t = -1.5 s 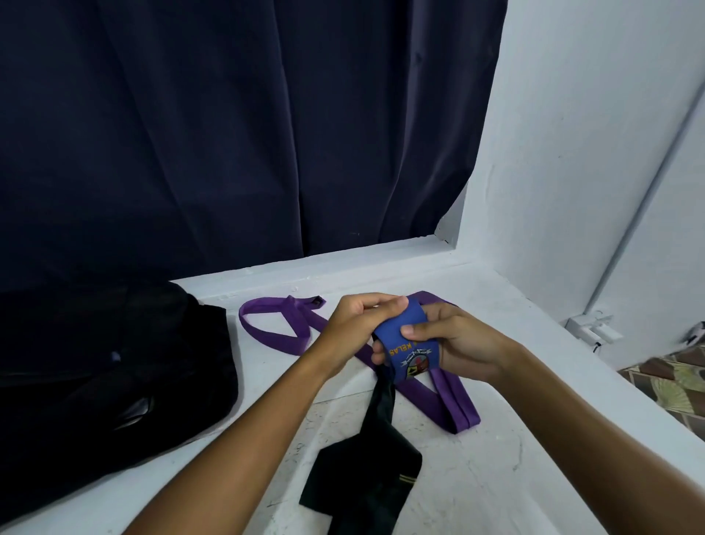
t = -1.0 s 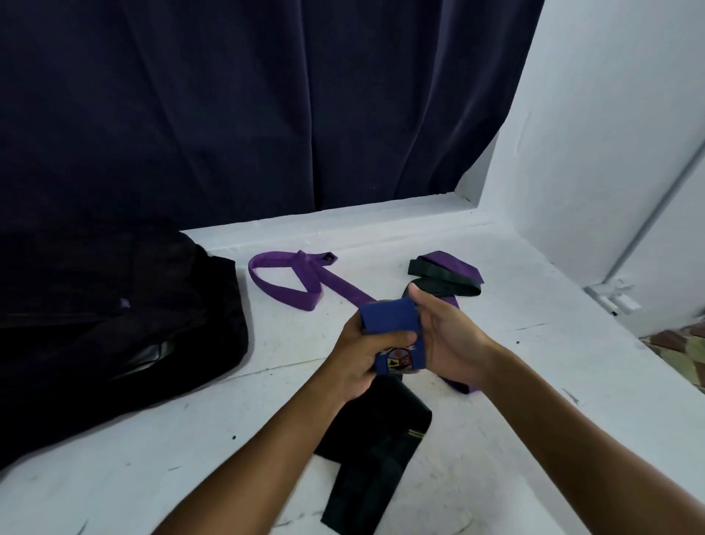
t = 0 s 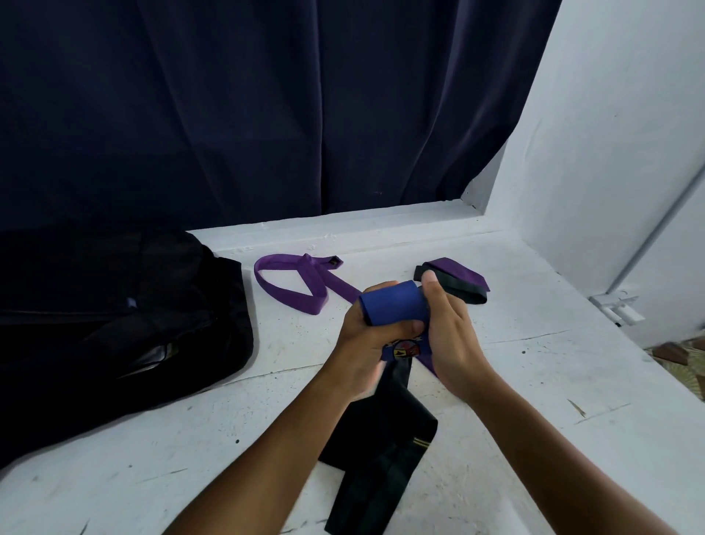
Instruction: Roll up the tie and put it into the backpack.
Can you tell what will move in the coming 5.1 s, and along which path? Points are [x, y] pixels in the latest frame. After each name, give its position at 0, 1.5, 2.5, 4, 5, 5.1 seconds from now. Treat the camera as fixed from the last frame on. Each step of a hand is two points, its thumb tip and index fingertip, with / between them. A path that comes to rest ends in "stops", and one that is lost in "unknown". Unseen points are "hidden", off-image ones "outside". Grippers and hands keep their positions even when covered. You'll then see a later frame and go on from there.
blue tie with crest: [395, 314] [270, 329] outside [8, 317] stops
purple tie: [322, 278] [322, 278] [322, 278] [322, 278] [345, 287] [339, 281]
black backpack: [121, 328] [121, 328] outside outside [124, 315] [124, 315]
left hand: [422, 327]/[409, 295] [257, 327]/[255, 316] outside [18, 254]/outside [340, 274]/[332, 278] [342, 254]/[336, 260]
right hand: [426, 271]/[388, 294] [285, 340]/[275, 332] outside [58, 307]/[52, 306] [366, 298]/[360, 298] [358, 296]/[353, 296]

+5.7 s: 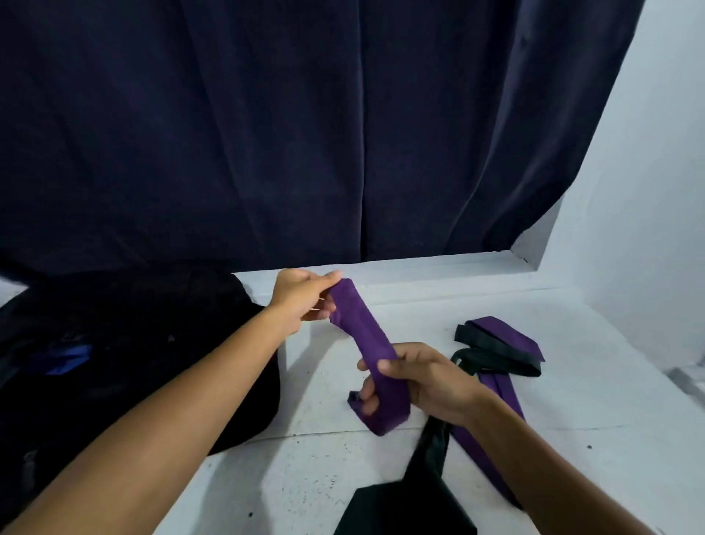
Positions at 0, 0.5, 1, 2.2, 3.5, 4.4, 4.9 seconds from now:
purple tie: [373, 344] [408, 371] [467, 371] [452, 330] [442, 353] [499, 261] [503, 273]
left hand: [340, 272]/[331, 290] [383, 273]/[409, 321] [402, 319]/[410, 318] [446, 365]/[453, 355] [397, 224]/[407, 276] [484, 299]/[455, 255] [481, 333]/[461, 288]
right hand: [372, 365]/[359, 369] [408, 336]/[381, 367] [446, 357]/[429, 350] [466, 297]/[460, 264] [446, 356]/[438, 373] [504, 234]/[466, 229] [504, 249]/[498, 226]

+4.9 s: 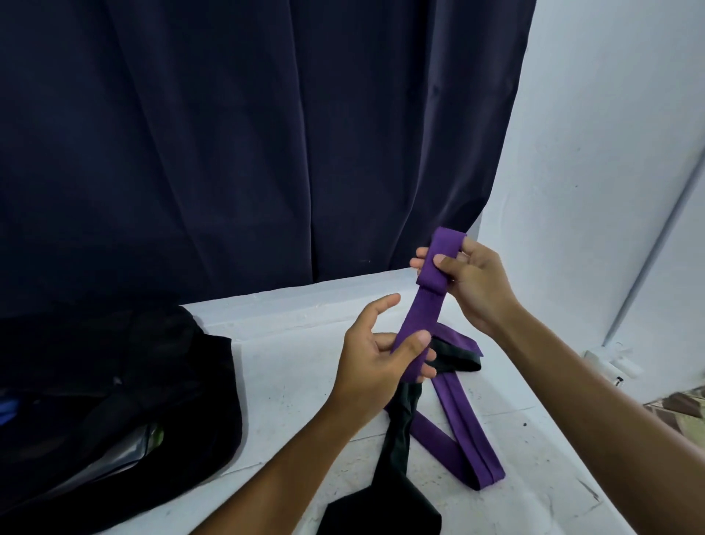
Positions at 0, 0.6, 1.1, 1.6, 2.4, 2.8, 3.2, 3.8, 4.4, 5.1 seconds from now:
purple tie: [434, 278] [394, 344] [411, 335] [433, 335] [413, 310] [414, 283] [436, 259] [438, 236] [442, 226] [406, 323]
left hand: [424, 332]/[404, 295] [363, 262]/[378, 280] [362, 291]/[362, 320] [382, 250]/[381, 296] [349, 240]/[385, 259] [366, 277]/[385, 281] [385, 320]/[396, 324] [363, 280]/[358, 266] [417, 283]/[411, 266] [376, 274]/[379, 277]
right hand: [436, 259]/[430, 241] [392, 302]/[378, 358] [407, 315]/[384, 351] [413, 306]/[404, 355] [401, 271]/[369, 302] [404, 260]/[384, 266] [437, 243]/[429, 230] [440, 219]/[426, 210] [442, 205]/[425, 196] [388, 312]/[403, 333]

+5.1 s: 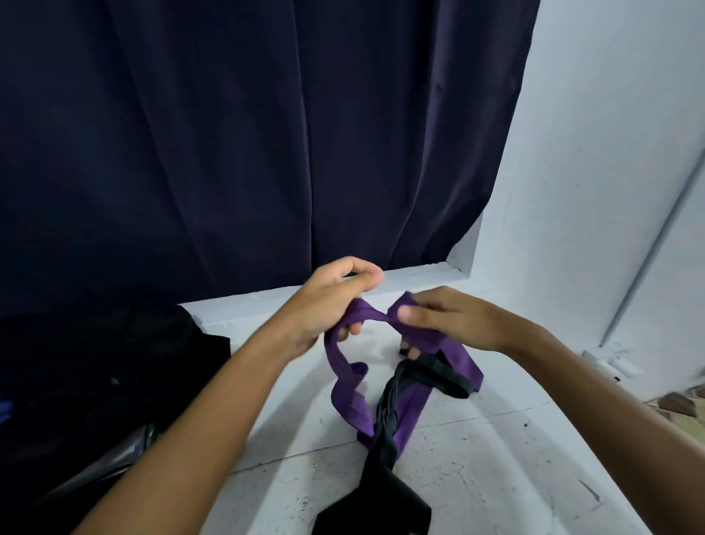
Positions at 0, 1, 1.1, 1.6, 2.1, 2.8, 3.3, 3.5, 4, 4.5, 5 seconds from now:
purple tie: [410, 324] [484, 219] [481, 219] [466, 248] [431, 280] [516, 217] [462, 250] [445, 263] [421, 325] [412, 309] [415, 318]
left hand: [379, 274]/[383, 277] [344, 344]/[324, 320] [343, 346]/[326, 324] [353, 231]/[331, 181] [406, 309]/[394, 283] [326, 283]/[353, 262] [429, 304]/[407, 228] [438, 312]/[411, 270] [349, 295]/[339, 275] [386, 348]/[374, 325] [394, 369]/[389, 333]
right hand: [393, 313]/[407, 334] [525, 183]/[503, 205] [522, 185]/[499, 205] [473, 204]/[450, 229] [431, 250]/[400, 261] [532, 185]/[511, 176] [467, 217]/[432, 221] [448, 233]/[413, 238] [408, 304]/[387, 318] [417, 282]/[401, 276] [419, 298]/[409, 288]

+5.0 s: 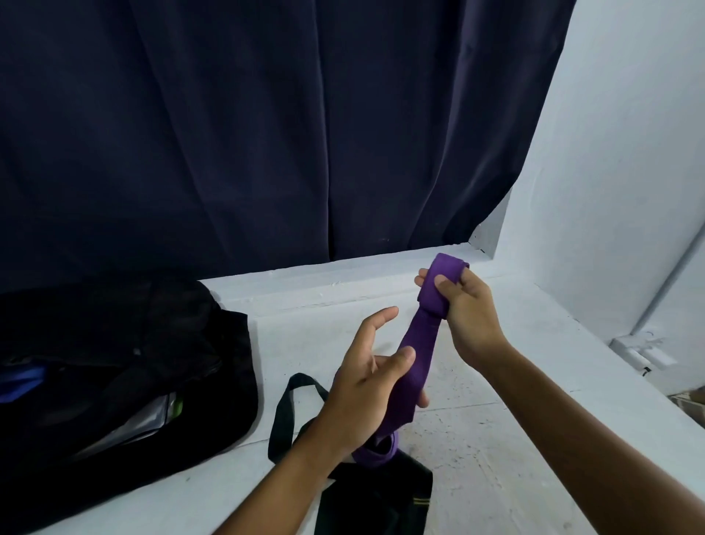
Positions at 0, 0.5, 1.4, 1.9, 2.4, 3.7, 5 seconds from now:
purple tie: [434, 298] [435, 314] [444, 281] [466, 248] [478, 242] [484, 377] [472, 326]
left hand: [410, 350]/[407, 312] [385, 332]/[405, 318] [380, 285]/[406, 298] [390, 272]/[393, 263] [447, 297]/[434, 279] [346, 378]/[386, 342] [409, 309]/[428, 270]
right hand: [439, 278]/[429, 267] [441, 284]/[425, 288] [451, 242]/[420, 263] [469, 203]/[440, 222] [486, 193]/[449, 214] [467, 375]/[466, 388] [460, 290]/[445, 322]

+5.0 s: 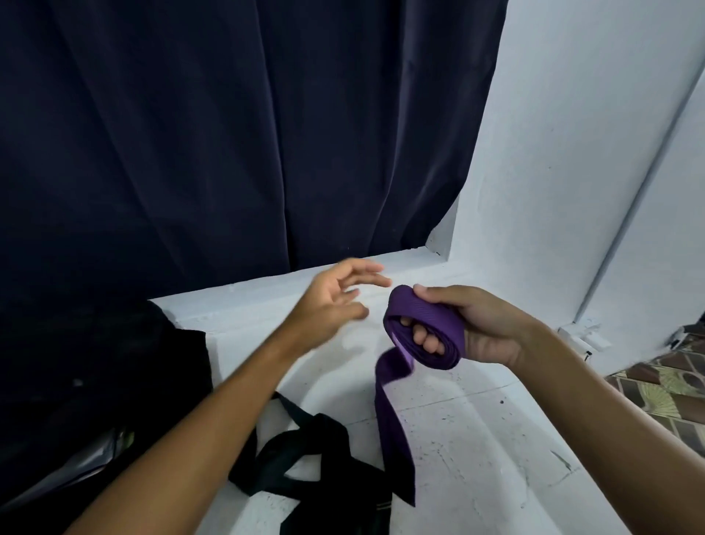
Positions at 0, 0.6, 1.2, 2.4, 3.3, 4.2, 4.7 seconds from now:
purple tie: [424, 327] [417, 337] [418, 340] [405, 328] [409, 289] [399, 266] [387, 273]
left hand: [366, 315]/[382, 275] [403, 335]/[399, 295] [391, 342]/[378, 291] [355, 326]/[350, 307] [387, 349]/[364, 313] [402, 313]/[348, 258] [410, 302]/[355, 259]
right hand: [412, 293]/[400, 325] [403, 293]/[393, 335] [406, 304]/[400, 340] [398, 290]/[387, 326] [406, 268]/[398, 258] [451, 220]/[391, 234] [448, 227]/[379, 241]

